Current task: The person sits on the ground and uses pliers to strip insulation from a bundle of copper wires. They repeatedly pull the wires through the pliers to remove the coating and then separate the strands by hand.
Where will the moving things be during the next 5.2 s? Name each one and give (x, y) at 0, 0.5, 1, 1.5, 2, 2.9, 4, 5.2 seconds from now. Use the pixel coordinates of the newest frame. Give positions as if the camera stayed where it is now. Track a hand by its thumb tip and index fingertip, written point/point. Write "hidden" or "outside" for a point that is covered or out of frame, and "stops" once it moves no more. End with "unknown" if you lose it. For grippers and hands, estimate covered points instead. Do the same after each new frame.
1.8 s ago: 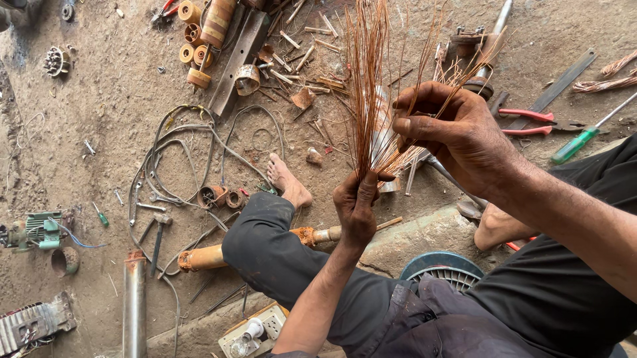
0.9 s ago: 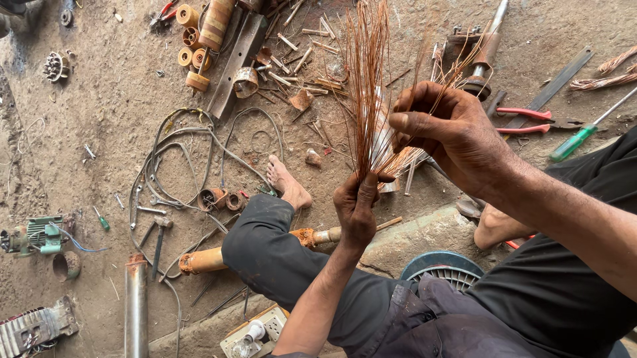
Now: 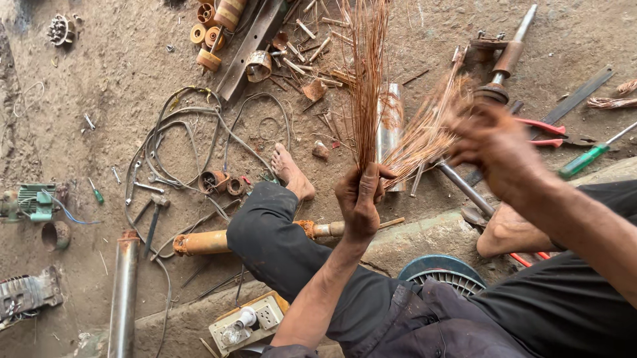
bundle of copper wire strands: (376, 121) (398, 117) (399, 118) (390, 119) stops
left hand: (370, 169)/(389, 177) (391, 171)/(410, 179) (389, 170)/(411, 175) (378, 168)/(401, 171) stops
right hand: (458, 119)/(473, 109) (412, 152)/(408, 126) (419, 149)/(413, 127) (420, 143)/(415, 139) (417, 148)/(415, 116) (459, 95)/(452, 81) (450, 113)/(437, 86) (451, 114)/(435, 92)

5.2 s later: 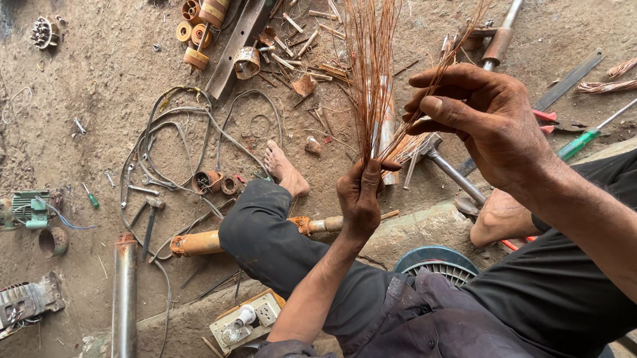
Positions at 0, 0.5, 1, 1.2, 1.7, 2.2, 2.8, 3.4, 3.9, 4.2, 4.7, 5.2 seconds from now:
right hand: (433, 105)/(417, 83) (420, 116)/(410, 93) (415, 118)/(406, 109) (414, 126)/(407, 113) (416, 120)/(413, 111) (422, 113)/(410, 103) (424, 113)/(409, 104) (423, 117)/(412, 110) (421, 122)/(412, 108) (414, 127)/(406, 122) (409, 134)/(404, 130) (413, 134)/(406, 133)

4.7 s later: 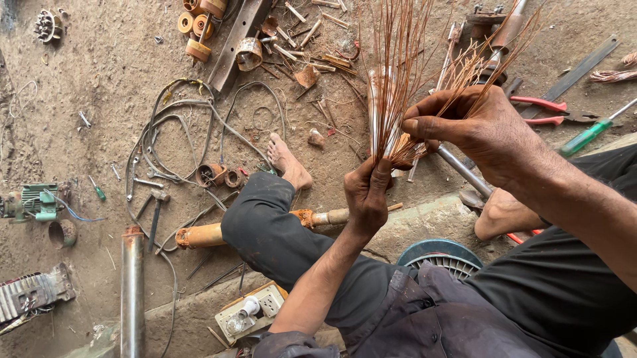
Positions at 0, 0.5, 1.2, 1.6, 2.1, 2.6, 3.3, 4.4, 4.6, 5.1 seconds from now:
bundle of copper wire strands: (392, 111) (387, 109) (382, 108) (388, 107) (380, 94) (371, 106) (412, 92) (393, 105) (397, 105) (388, 107)
left hand: (384, 163)/(400, 167) (379, 159)/(396, 163) (377, 157)/(389, 142) (373, 158)/(383, 139) (365, 146)/(382, 162) (355, 148)/(367, 170) (396, 153)/(407, 157) (385, 156)/(401, 171) (387, 158)/(403, 172) (380, 157)/(397, 175)
right hand: (415, 127)/(409, 122) (419, 127)/(411, 125) (436, 93)/(433, 105) (478, 35)/(475, 54) (420, 101)/(421, 117) (520, 21)/(518, 20) (411, 129)/(408, 122) (422, 122)/(409, 114) (422, 123)/(410, 108) (436, 103)/(429, 85)

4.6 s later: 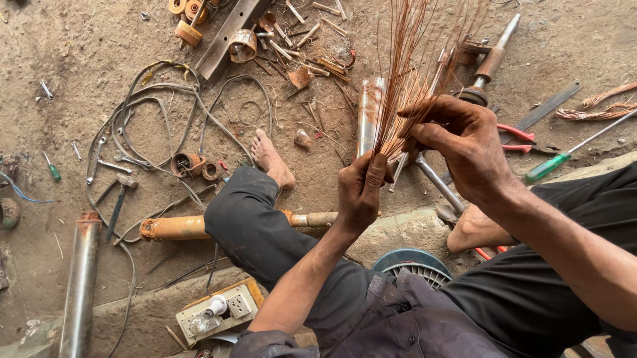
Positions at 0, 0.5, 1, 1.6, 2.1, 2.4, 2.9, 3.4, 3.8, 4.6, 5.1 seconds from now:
bundle of copper wire strands: (394, 109) (386, 110) (377, 109) (380, 108) (381, 108) (382, 108) (382, 107) (381, 109) (382, 111) (392, 112) (387, 110)
left hand: (379, 159)/(390, 175) (372, 158)/(384, 178) (366, 156)/(380, 175) (367, 156)/(379, 175) (366, 157)/(380, 176) (366, 156)/(378, 176) (366, 157)/(378, 176) (366, 156)/(378, 176) (371, 156)/(382, 175) stops
right hand: (418, 129)/(407, 113) (433, 110)/(428, 93) (436, 109)/(428, 92) (440, 107)/(426, 93) (444, 103)/(430, 90) (444, 104)/(430, 90) (446, 103)/(430, 90) (439, 112)/(428, 92) (436, 110)/(432, 93) (437, 101)/(428, 97) (438, 108)/(428, 103)

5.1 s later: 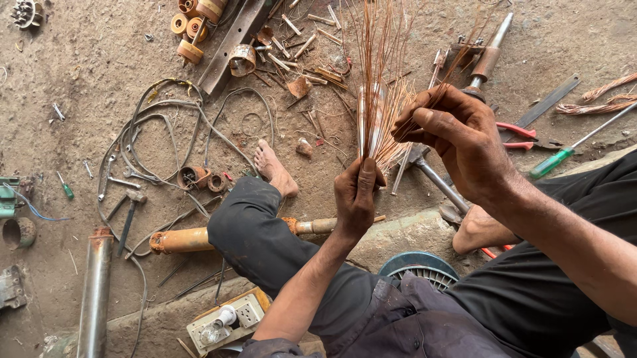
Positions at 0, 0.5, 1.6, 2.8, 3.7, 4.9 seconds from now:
bundle of copper wire strands: (377, 117) (374, 117) (374, 117) (393, 114) (388, 115) (386, 115)
left hand: (368, 164)/(382, 183) (366, 162)/(383, 151) (362, 167)/(383, 165) (383, 168)/(397, 166) (377, 167)/(393, 166) (377, 167)/(394, 164)
right hand: (425, 113)/(415, 109) (421, 114)/(411, 107) (413, 120)/(430, 92) (400, 141)/(395, 125) (399, 142)/(395, 128) (429, 110)/(412, 92)

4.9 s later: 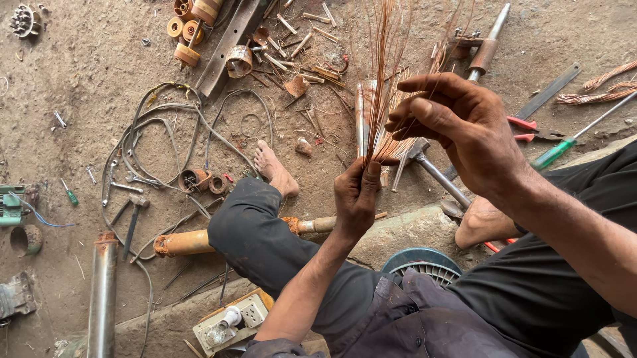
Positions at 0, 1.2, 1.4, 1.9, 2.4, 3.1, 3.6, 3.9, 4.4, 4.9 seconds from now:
bundle of copper wire strands: (381, 113) (382, 115) (389, 120) (392, 118) (399, 116) (385, 116) (384, 117) (384, 117) (385, 117) (392, 122)
right hand: (424, 109)/(407, 90) (414, 123)/(397, 123) (420, 104)/(389, 107) (407, 141)/(401, 122) (394, 151)/(388, 146) (396, 147)/(389, 124) (395, 146)/(390, 119) (394, 149)/(388, 125) (392, 155)/(387, 138) (417, 131)/(414, 110)

